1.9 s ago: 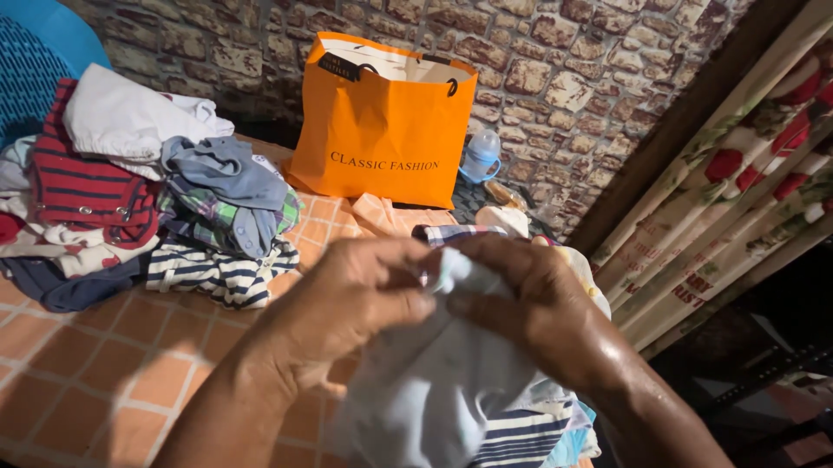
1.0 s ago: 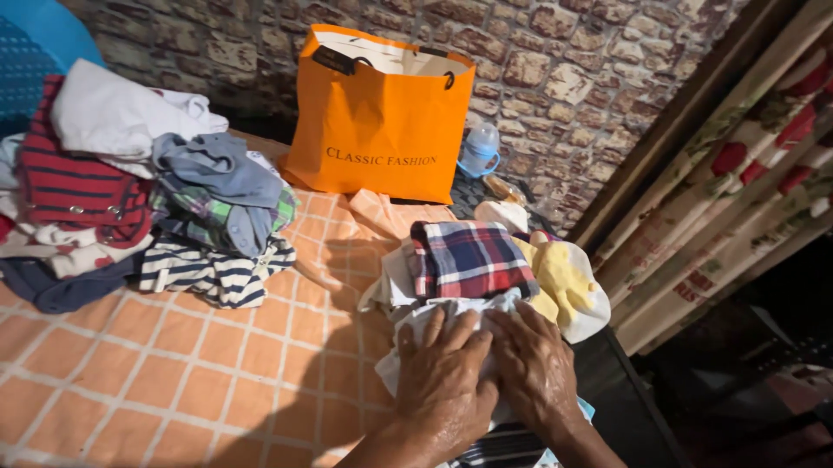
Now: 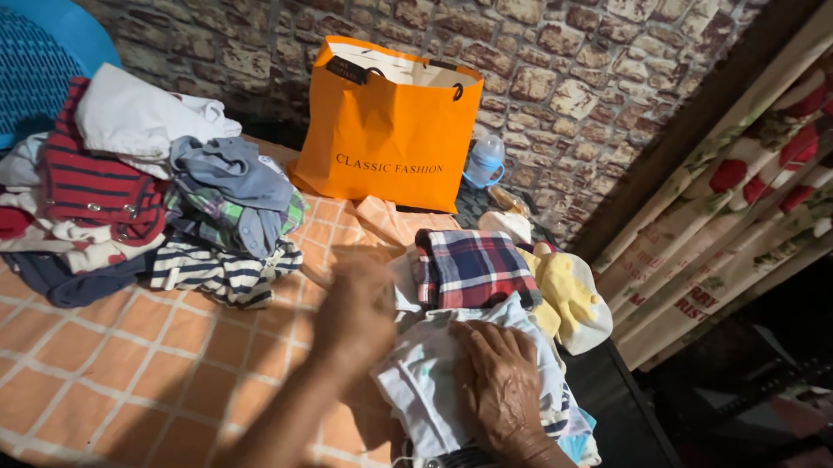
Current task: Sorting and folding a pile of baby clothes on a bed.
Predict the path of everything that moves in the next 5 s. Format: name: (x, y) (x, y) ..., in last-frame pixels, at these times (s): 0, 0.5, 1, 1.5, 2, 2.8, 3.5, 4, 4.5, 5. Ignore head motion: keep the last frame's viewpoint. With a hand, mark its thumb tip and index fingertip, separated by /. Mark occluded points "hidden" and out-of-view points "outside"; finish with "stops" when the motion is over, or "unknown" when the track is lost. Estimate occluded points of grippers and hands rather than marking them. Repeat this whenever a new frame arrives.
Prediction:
pale blue-white printed baby garment: (449, 377) (455, 378) (450, 383) (504, 391) stops
blue baby onesie: (232, 182) (252, 179) (353, 280) (359, 294) (418, 333) (466, 297) (458, 312) (453, 262) (447, 257) (455, 294)
green plaid shorts: (215, 217) (211, 220) (362, 240) (353, 232) (326, 256) stops
left hand: (378, 301)/(391, 280) (291, 239)/(287, 221) (375, 326)/(361, 334) (337, 288)/(341, 280) (446, 244)/(442, 242) (438, 209)/(417, 197) (467, 246)/(456, 222) (396, 197)/(383, 167) (364, 152)/(350, 109) (512, 215)/(516, 180)
right hand: (461, 362)/(457, 325) (463, 364)/(457, 327) (465, 360)/(456, 330) (466, 356)/(458, 333) (447, 310)/(450, 285) (542, 228)/(531, 228) (518, 264)/(509, 235) (586, 222)/(585, 202) (643, 188)/(633, 166) (550, 199)/(531, 174)

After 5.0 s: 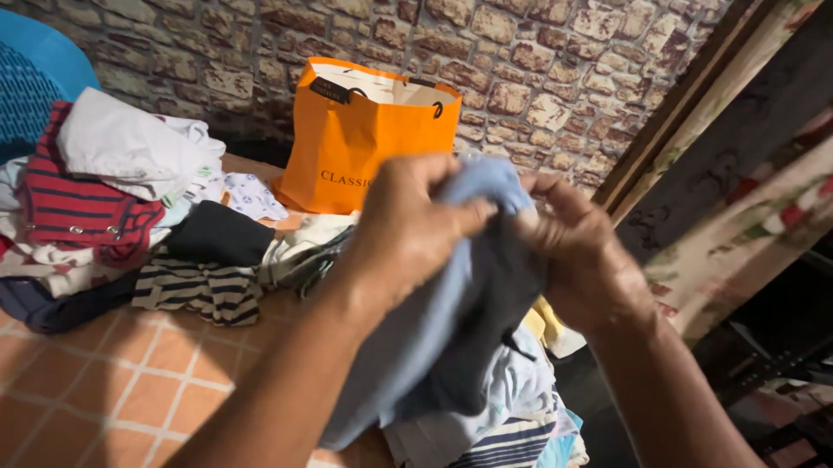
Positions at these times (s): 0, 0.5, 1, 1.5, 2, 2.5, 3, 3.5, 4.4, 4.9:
blue baby onesie: (436, 299) (381, 248) (398, 364) (398, 327) (430, 287) (439, 268) (411, 266) (458, 310) (456, 357) (433, 359)
green plaid shorts: (316, 260) (316, 260) (316, 260) (316, 260) (316, 260) (316, 260) (316, 260) (316, 260) (316, 260) (366, 248)
left hand: (488, 225)/(491, 192) (365, 111)/(369, 72) (365, 285)/(379, 287) (341, 263)/(362, 238) (361, 202)/(318, 118) (352, 241)/(361, 127) (358, 159)/(339, 175) (477, 251)/(476, 214) (449, 370)/(454, 324) (360, 259)/(357, 215)
right hand: (521, 208)/(504, 186) (534, 287)/(495, 264) (489, 295)/(444, 297) (516, 291)/(505, 269) (561, 237)/(549, 188) (565, 254)/(563, 203) (546, 234)/(537, 231) (513, 252)/(501, 212) (469, 349)/(458, 310) (472, 341)/(461, 310)

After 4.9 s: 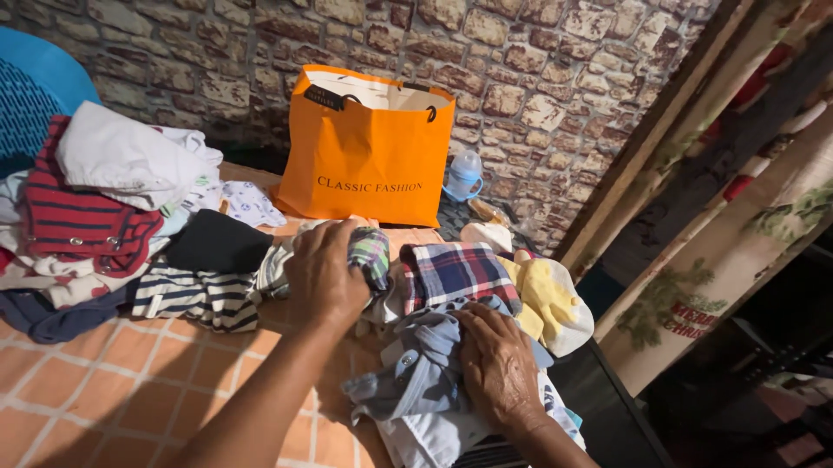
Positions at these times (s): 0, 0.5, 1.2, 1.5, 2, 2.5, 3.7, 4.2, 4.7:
blue baby onesie: (429, 364) (426, 360) (454, 358) stops
green plaid shorts: (358, 256) (325, 243) (410, 247) (423, 240) (428, 324) (407, 335) (411, 328) (474, 233) (469, 255)
left hand: (356, 266)/(352, 222) (325, 178)/(319, 176) (397, 121)/(385, 117) (383, 232)/(376, 216) (412, 239)/(411, 224) (398, 248)/(377, 260) (408, 227)/(413, 196) (422, 233)/(380, 183) (439, 311)/(422, 265)
right hand: (468, 345)/(458, 314) (467, 343)/(456, 313) (417, 296)/(408, 283) (501, 232)/(479, 208) (533, 256)/(519, 246) (494, 248)/(486, 217) (490, 257)/(440, 231) (534, 235)/(517, 230) (441, 274)/(449, 243)

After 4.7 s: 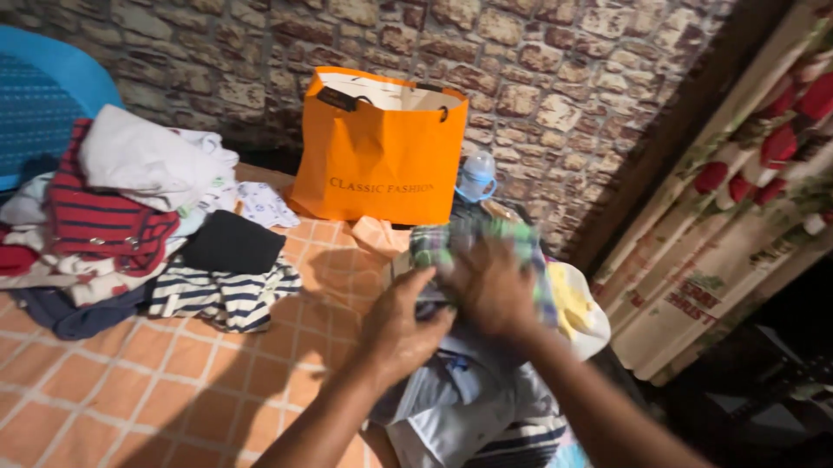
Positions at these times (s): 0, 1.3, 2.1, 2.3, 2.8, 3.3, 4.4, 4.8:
pale blue-white printed baby garment: (456, 429) (456, 429) (456, 429) (456, 429) (456, 429) (456, 429) (448, 339) (454, 366)
blue baby onesie: (462, 377) (462, 377) (462, 377) (462, 377) (462, 377) (462, 377) (463, 264) (466, 291)
green plaid shorts: (482, 260) (495, 282) (495, 282) (495, 282) (495, 282) (495, 282) (492, 228) (474, 223)
black baby pants: (232, 244) (357, 247) (433, 231) (403, 214) (456, 277) (461, 272) (424, 201) (416, 236)
navy garment with white stripes: (527, 442) (527, 442) (527, 442) (527, 442) (527, 442) (527, 442) (472, 386) (466, 402)
left hand: (450, 315)/(433, 268) (347, 195)/(350, 187) (378, 197)/(382, 194) (352, 236)/(339, 233) (374, 262)/(356, 236) (461, 331)/(447, 273) (442, 260)/(388, 215) (447, 289)/(395, 254)
right hand: (453, 277)/(460, 246) (439, 278)/(440, 254) (485, 185)/(476, 137) (480, 134)/(471, 77) (611, 267)/(605, 247) (471, 297)/(479, 264) (500, 257)/(507, 223) (482, 248)/(497, 206)

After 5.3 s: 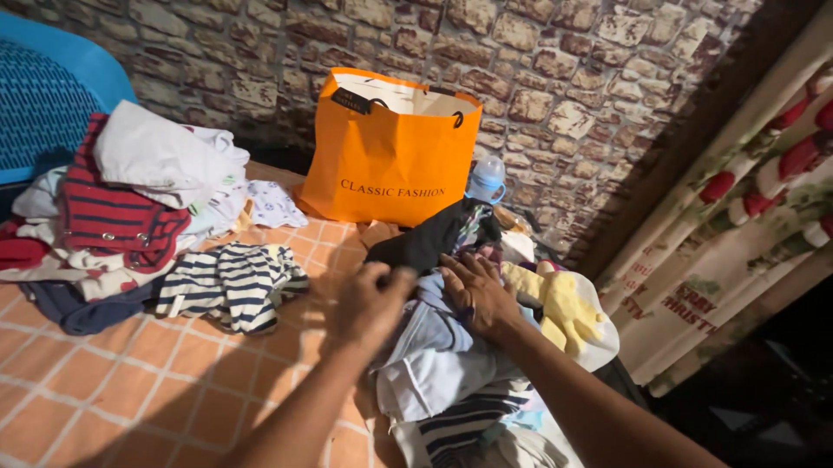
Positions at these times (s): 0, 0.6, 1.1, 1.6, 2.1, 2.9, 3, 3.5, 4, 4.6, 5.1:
blue baby onesie: (436, 325) (419, 346) (442, 332) stops
cream and navy striped romper: (232, 285) (319, 277) (441, 235) (416, 252) (444, 260) (335, 330) (334, 336) (389, 324) (220, 317) (161, 262) (132, 297)
left hand: (407, 276)/(384, 269) (310, 276)/(292, 257) (396, 176)/(400, 192) (352, 180)/(363, 191) (376, 229)/(373, 202) (300, 205)/(311, 211) (304, 208)/(318, 213) (300, 326)/(255, 242) (173, 316)/(206, 268) (130, 409)/(75, 367) (112, 415)/(60, 358)
right hand: (444, 279)/(447, 256) (429, 326)/(430, 284) (484, 270)/(470, 244) (542, 265)/(539, 253) (588, 238)/(557, 235) (463, 263)/(423, 261) (430, 292)/(408, 277) (488, 172)/(465, 162) (268, 141)/(246, 135) (187, 60)/(167, 65) (247, 147)/(240, 121)

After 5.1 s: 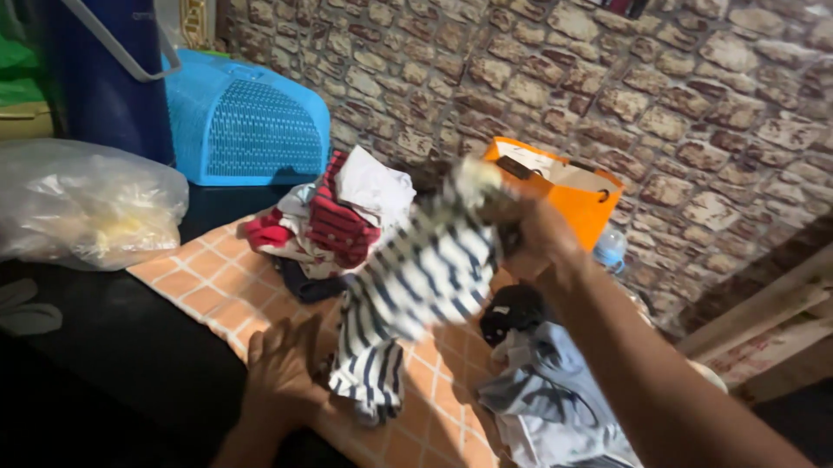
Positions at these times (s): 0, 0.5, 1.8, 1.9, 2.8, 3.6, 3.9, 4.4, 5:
cream and navy striped romper: (410, 286) (500, 232) (449, 191) (450, 217) (340, 341) (358, 346) (353, 326) (328, 323) (354, 344)
left hand: (327, 365)/(309, 315) (406, 323)/(395, 268) (345, 188)/(347, 172) (326, 211)/(328, 187) (428, 462)/(427, 442) (284, 290)/(275, 266) (280, 251)/(272, 227) (421, 395)/(421, 358) (315, 309)/(314, 284)
right hand: (492, 203)/(489, 185) (599, 80)/(576, 78) (591, 197)/(583, 185) (575, 242)/(558, 237) (446, 355)/(456, 342) (395, 414)/(402, 370) (395, 416)/(401, 371) (400, 429)/(403, 378) (392, 420)/(397, 372)

